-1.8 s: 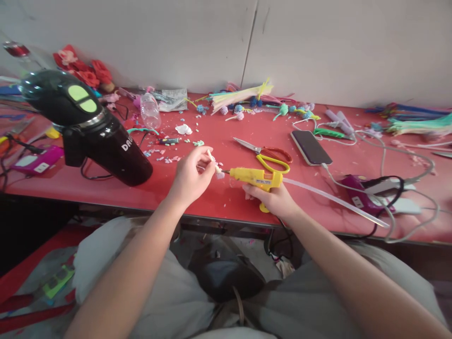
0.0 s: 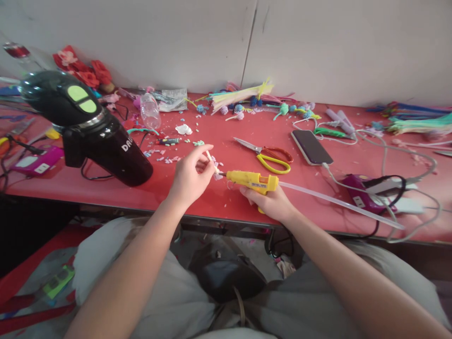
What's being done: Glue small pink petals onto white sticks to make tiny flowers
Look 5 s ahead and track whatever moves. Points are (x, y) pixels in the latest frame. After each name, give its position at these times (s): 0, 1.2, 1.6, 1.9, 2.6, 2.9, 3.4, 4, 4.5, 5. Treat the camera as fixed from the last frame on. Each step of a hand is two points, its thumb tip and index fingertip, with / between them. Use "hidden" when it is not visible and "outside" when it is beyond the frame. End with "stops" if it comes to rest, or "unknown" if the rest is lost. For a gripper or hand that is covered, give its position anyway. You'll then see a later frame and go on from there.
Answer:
yellow hot glue gun: (256, 184) (266, 166) (258, 153) stops
white stick with pink flower head: (213, 165) (208, 162) (196, 160) (189, 157) (184, 153) (188, 155) (208, 161) (223, 172) (226, 175) (228, 178)
left hand: (211, 163)/(215, 148) (203, 159)/(206, 146) (192, 156)/(194, 142) (183, 153)/(183, 138) (180, 150)/(179, 135) (183, 150)/(183, 136) (204, 159)/(206, 146) (221, 168)/(223, 155) (226, 172)/(227, 159) (226, 175)/(228, 162)
right hand: (241, 188)/(239, 191) (252, 172)/(254, 169) (252, 166)/(262, 168) (257, 172)/(265, 186) (196, 165)/(198, 169) (211, 158)/(206, 157) (239, 181)/(241, 180) (248, 176)/(239, 176) (248, 181)/(245, 184) (244, 187)/(238, 193)

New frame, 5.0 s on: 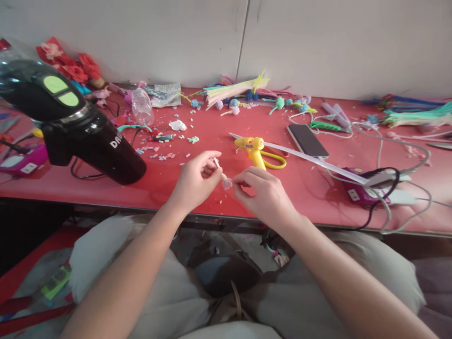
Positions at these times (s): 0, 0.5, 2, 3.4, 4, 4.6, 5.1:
white stick with pink flower head: (222, 174) (222, 173) (224, 164) (224, 169) (226, 167) stops
left hand: (220, 171)/(222, 157) (221, 171)/(221, 158) (224, 160)/(219, 148) (226, 163)/(220, 156) (226, 161)/(218, 153) (229, 165)/(223, 155) (230, 166)/(225, 155)
right hand: (238, 183)/(232, 189) (238, 183)/(232, 192) (240, 176)/(238, 178) (240, 183)/(234, 190) (237, 173)/(236, 172) (235, 175)/(235, 175) (233, 176)/(236, 177)

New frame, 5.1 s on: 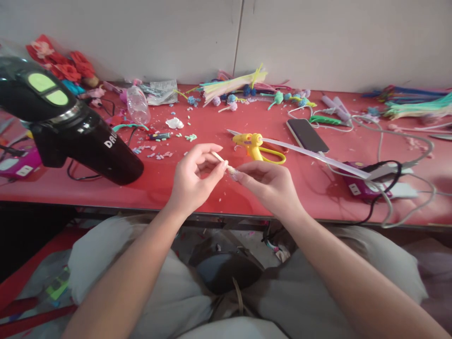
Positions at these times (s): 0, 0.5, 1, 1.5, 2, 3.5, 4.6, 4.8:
yellow hot glue gun: (251, 143) (251, 143) (252, 143) (251, 143) (260, 168) (254, 176) (245, 144) (245, 144)
white stick with pink flower head: (226, 166) (222, 162) (218, 161) (214, 163) (208, 163) (208, 163) (181, 150) (182, 150)
left hand: (228, 163)/(223, 153) (222, 158)/(215, 148) (217, 156)/(214, 142) (213, 157)/(213, 136) (205, 158)/(206, 140) (205, 158)/(206, 139) (177, 146)/(172, 125) (177, 146)/(173, 125)
right hand: (231, 174)/(234, 175) (251, 164)/(247, 173) (256, 165)/(273, 174) (247, 158)/(254, 160) (244, 176)/(248, 186) (236, 182)/(239, 188) (246, 165)/(260, 164) (233, 173)/(233, 177)

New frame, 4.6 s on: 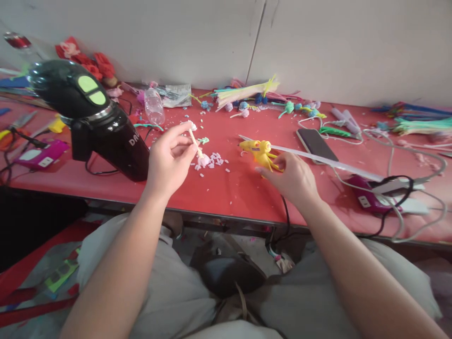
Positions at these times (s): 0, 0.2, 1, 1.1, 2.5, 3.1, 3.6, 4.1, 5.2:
white stick with pink flower head: (198, 151) (199, 151) (204, 154) (210, 161) (244, 176) (244, 176) (245, 176) (239, 171) (238, 166)
small pink petal: hidden hidden (221, 165) (226, 170) (246, 172) (247, 171) (247, 172) (246, 177) hidden
left hand: (195, 146)/(193, 126) (196, 146)/(194, 126) (201, 150)/(201, 131) (207, 155)/(208, 138) (245, 173)/(244, 161) (246, 172)/(242, 161) (247, 171)/(244, 160) (243, 165)/(235, 155) (241, 159)/(231, 150)
right hand: (258, 169)/(272, 169) (247, 176)/(245, 180) (225, 166)/(224, 168) (229, 171)/(231, 172) (250, 172)/(247, 176) (251, 171)/(250, 179) (251, 172)/(251, 176) (254, 178)/(252, 183) (256, 175)/(250, 176)

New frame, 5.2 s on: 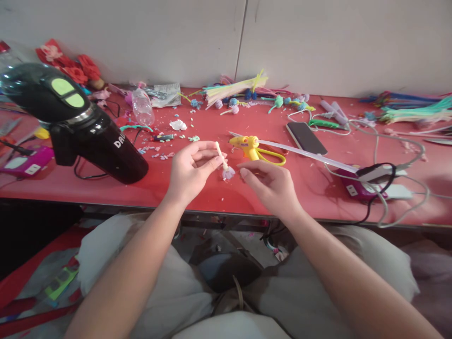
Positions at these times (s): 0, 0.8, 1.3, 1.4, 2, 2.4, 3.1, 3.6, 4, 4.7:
yellow hot glue gun: (247, 145) (247, 145) (247, 145) (247, 145) (247, 145) (247, 145) (250, 172) (248, 175) stops
white stick with pink flower head: (225, 164) (226, 164) (227, 165) (227, 165) (224, 164) (216, 163) (204, 162) (207, 163) (206, 163) (202, 159)
left hand: (227, 157)/(218, 148) (229, 158)/(222, 148) (230, 158)/(221, 148) (229, 158)/(221, 149) (226, 158)/(219, 147) (216, 158)/(211, 146) (202, 158)/(200, 148) (206, 158)/(203, 147) (205, 158)/(201, 147) (200, 154)/(196, 143)
right hand: (242, 172)/(237, 173) (239, 174)/(239, 181) (238, 172)/(238, 172) (236, 173)/(236, 174) (243, 168)/(244, 175) (242, 161)/(255, 161) (235, 178)/(236, 182) (233, 180)/(229, 178) (233, 180)/(227, 175) (233, 179)/(227, 173)

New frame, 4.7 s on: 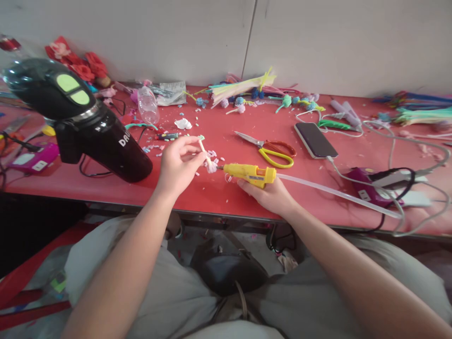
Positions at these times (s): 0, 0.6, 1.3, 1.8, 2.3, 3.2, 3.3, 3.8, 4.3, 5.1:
yellow hot glue gun: (254, 176) (253, 149) stops
white stick with pink flower head: (208, 158) (206, 160) (211, 163) (219, 165) (222, 166) (225, 168) (226, 168) (229, 171) stops
left hand: (206, 153)/(201, 142) (205, 155)/(200, 143) (209, 158)/(206, 147) (217, 160)/(213, 149) (222, 161)/(218, 148) (225, 162)/(221, 151) (225, 162)/(221, 151) (229, 166)/(226, 156) stops
right hand: (239, 180)/(233, 174) (248, 165)/(258, 162) (234, 176)/(232, 180) (250, 177)/(242, 179) (249, 176)/(240, 178) (244, 178)/(244, 181) (246, 178)/(244, 180) (246, 181)/(244, 185) (248, 183)/(241, 187) (246, 184)/(239, 189)

